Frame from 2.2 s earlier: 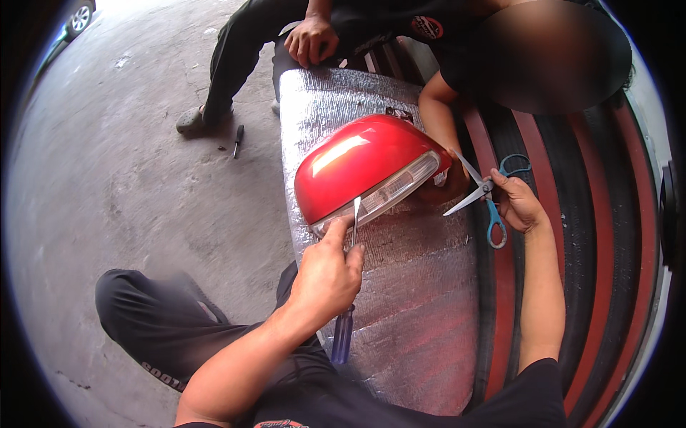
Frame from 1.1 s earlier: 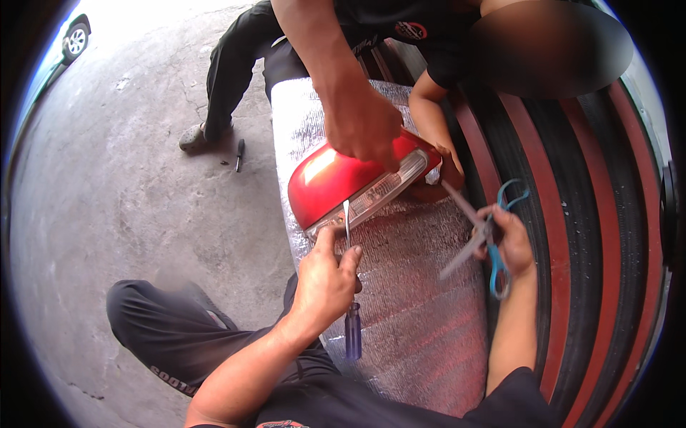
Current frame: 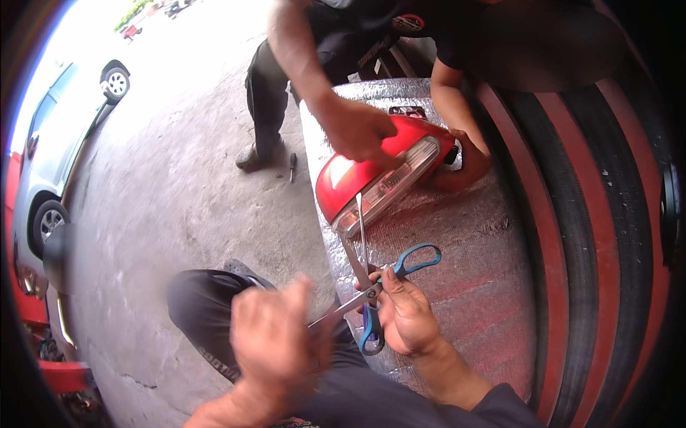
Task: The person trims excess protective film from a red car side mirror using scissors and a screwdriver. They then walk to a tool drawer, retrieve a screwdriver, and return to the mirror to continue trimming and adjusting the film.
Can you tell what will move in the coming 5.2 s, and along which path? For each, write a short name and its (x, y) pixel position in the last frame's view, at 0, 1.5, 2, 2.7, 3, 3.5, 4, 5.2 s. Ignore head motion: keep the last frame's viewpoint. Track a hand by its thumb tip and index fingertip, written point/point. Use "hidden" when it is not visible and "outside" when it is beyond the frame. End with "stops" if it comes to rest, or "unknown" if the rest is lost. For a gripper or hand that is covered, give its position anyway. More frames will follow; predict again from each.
blue-handled scissors: (373, 292) (367, 215) (388, 215) (393, 209) (401, 212) stops
blue-handled flathead screwdriver: (367, 273) (356, 279) (357, 212) (453, 313) (496, 361) (456, 233) (444, 226) (414, 239)
left hand: (325, 305)/(309, 271) (350, 242)/(350, 211) (375, 235)/(364, 207) (382, 232)/(370, 201) (384, 234)/(373, 204) stops
right hand: (389, 271)/(368, 276) (349, 298)/(352, 267) (344, 302)/(348, 288) (368, 340)/(366, 327) (475, 366)/(468, 334) (469, 236)/(442, 214) (450, 231)/(428, 208) (412, 243)/(407, 214)

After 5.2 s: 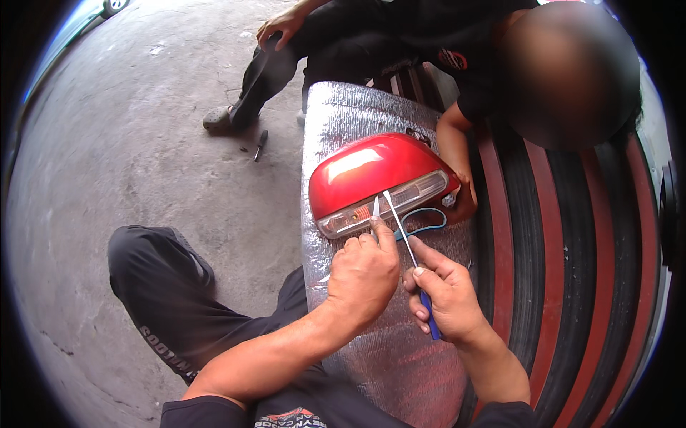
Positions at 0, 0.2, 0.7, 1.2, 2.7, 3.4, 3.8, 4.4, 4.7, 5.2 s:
blue-handled scissors: (396, 236) (381, 243) (375, 245) (374, 245) (357, 250) (361, 265) (347, 301) (317, 336) (295, 319) (301, 298)
blue-handled flathead screwdriver: (415, 266) (419, 266) (423, 264) (425, 261) (424, 259) (425, 265) (421, 286) (432, 264) (434, 269) (434, 269)
left hand: (379, 255)/(374, 222) (357, 264)/(358, 226) (349, 266)/(349, 229) (355, 262)/(352, 229) (337, 267)/(338, 221) (336, 290)/(334, 241) (336, 304)/(342, 252) (305, 330)/(329, 308) (287, 313)/(315, 295) (293, 298)/(309, 263)
right hand: (417, 271)/(409, 241) (420, 271)/(413, 242) (429, 265)/(418, 238) (435, 264)/(421, 236) (435, 263)/(422, 236) (428, 273)/(418, 241) (427, 300)/(421, 269) (440, 298)/(457, 275) (419, 302)/(441, 274) (336, 275)/(394, 254)

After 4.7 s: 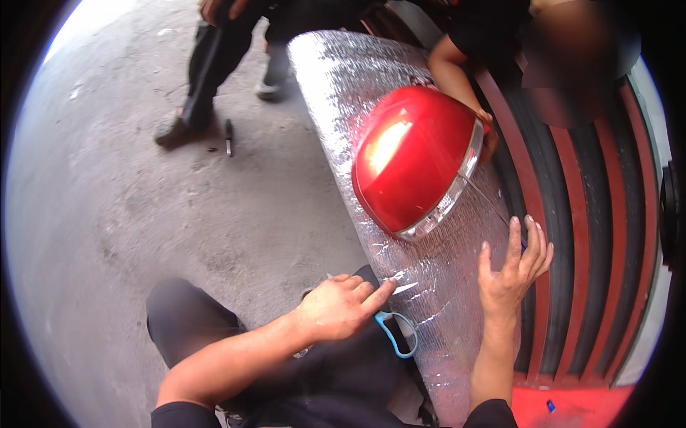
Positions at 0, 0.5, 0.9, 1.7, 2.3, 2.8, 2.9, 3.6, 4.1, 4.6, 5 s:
blue-handled scissors: (381, 315) (380, 291) (375, 268) (367, 265) (375, 266) (380, 253) (373, 256) (384, 256) (378, 254) (383, 243) (403, 241)
left hand: (365, 312)/(391, 281) (365, 294)/(376, 252) (369, 271)/(368, 237) (377, 263)/(390, 254) (387, 265)/(398, 253) (393, 247)/(402, 239) (386, 248)/(399, 239) (391, 257)/(397, 229) (390, 248)/(403, 223) (397, 247)/(414, 223) (411, 249)/(428, 222)
right hand: (489, 248)/(514, 219) (416, 254)/(469, 212) (420, 243)/(451, 206) (446, 197)/(434, 179) (442, 207)/(441, 182) (424, 210)/(433, 192) (426, 210)/(434, 191) (440, 101)/(462, 86) (433, 96)/(454, 82) (447, 95)/(458, 86) (459, 92)/(461, 92)

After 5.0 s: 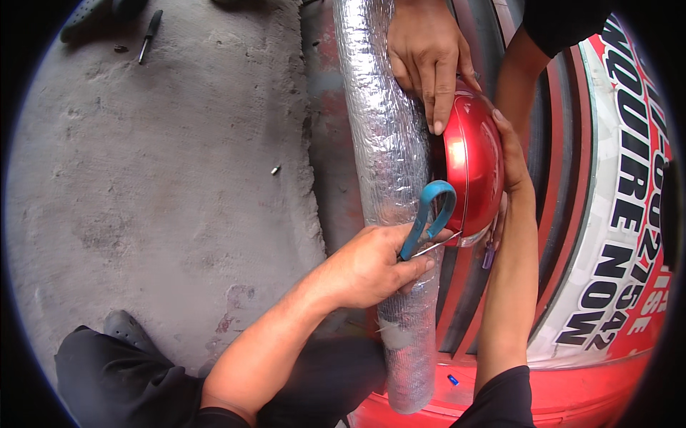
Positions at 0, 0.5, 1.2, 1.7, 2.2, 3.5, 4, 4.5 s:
blue-handled scissors: (411, 248) (437, 263) (423, 277) (386, 269) (416, 255) (421, 256) (427, 264) (412, 264)
left hand: (427, 262)/(443, 233) (446, 277)/(439, 254) (437, 274)/(425, 244) (422, 265)/(417, 233) (435, 266)/(443, 238) (460, 254)/(454, 223) (467, 258)/(454, 228) (447, 258)/(441, 229)
right hand: (497, 111)/(476, 101) (496, 111)/(474, 101) (481, 111)/(473, 100) (484, 109)/(474, 97) (492, 107)/(472, 103) (497, 100)/(471, 99) (483, 94)/(464, 89) (471, 92)/(455, 86)

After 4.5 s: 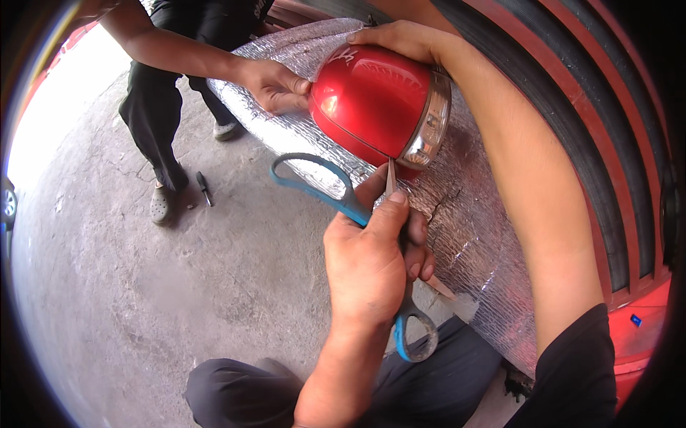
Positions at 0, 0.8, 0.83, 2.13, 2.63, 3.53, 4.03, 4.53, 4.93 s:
blue-handled scissors: (367, 223) (381, 225) (377, 225) (491, 163) (484, 186) (476, 188) (459, 167) (433, 157) (432, 159)
left hand: (395, 193)/(399, 169) (400, 213)/(397, 182) (399, 215)/(397, 184) (477, 196)/(439, 152) (473, 201)/(444, 153) (484, 206)/(456, 154) (480, 167)/(462, 153) (475, 183)/(450, 157) (474, 177)/(452, 159)
right hand: (353, 41)/(361, 44) (377, 39)/(389, 37) (379, 41)/(390, 36) (431, 138)/(442, 30) (453, 138)/(462, 33) (461, 150)/(496, 62) (473, 155)/(514, 64) (490, 163)/(534, 74) (493, 176)/(544, 89)

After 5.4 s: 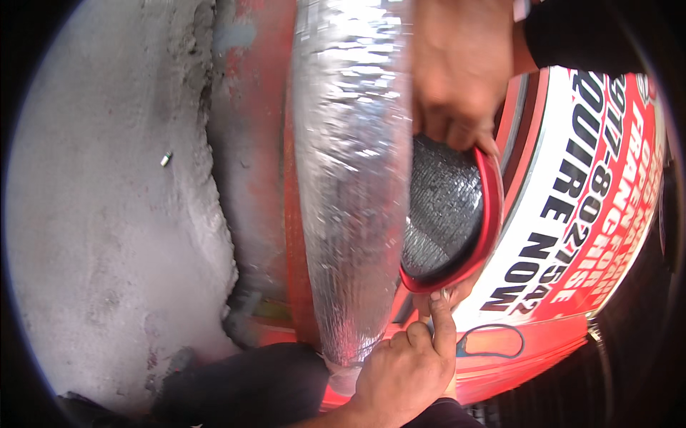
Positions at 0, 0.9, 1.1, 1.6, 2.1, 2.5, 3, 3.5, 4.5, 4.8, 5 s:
blue-handled scissors: (463, 349) (336, 311) (313, 305) (293, 302) (309, 298) (318, 302) (284, 345) (323, 359) (346, 251) stops
blue-handled flathead screwdriver: (420, 264) (420, 264) (420, 264) (420, 264) (420, 264) (420, 264) (420, 264) (432, 231) (457, 254) (465, 258) (465, 273)
left hand: (447, 332)/(433, 295) (393, 325)/(387, 278) (374, 318)/(364, 268) (349, 318)/(346, 267) (346, 313)/(346, 263) (353, 317)/(354, 268) (351, 374)/(360, 312) (378, 377)/(366, 331) (361, 296)/(359, 288) (412, 215)/(452, 176) (403, 213)/(439, 170)
right hand: (430, 282)/(476, 243) (385, 266)/(477, 232) (361, 261)/(468, 233) (364, 268)/(463, 227) (367, 266)/(456, 220) (379, 258)/(450, 208) (354, 280)/(455, 254) (405, 234)/(421, 214) (428, 244)/(437, 230) (439, 254)/(447, 238) (450, 280)/(457, 269)

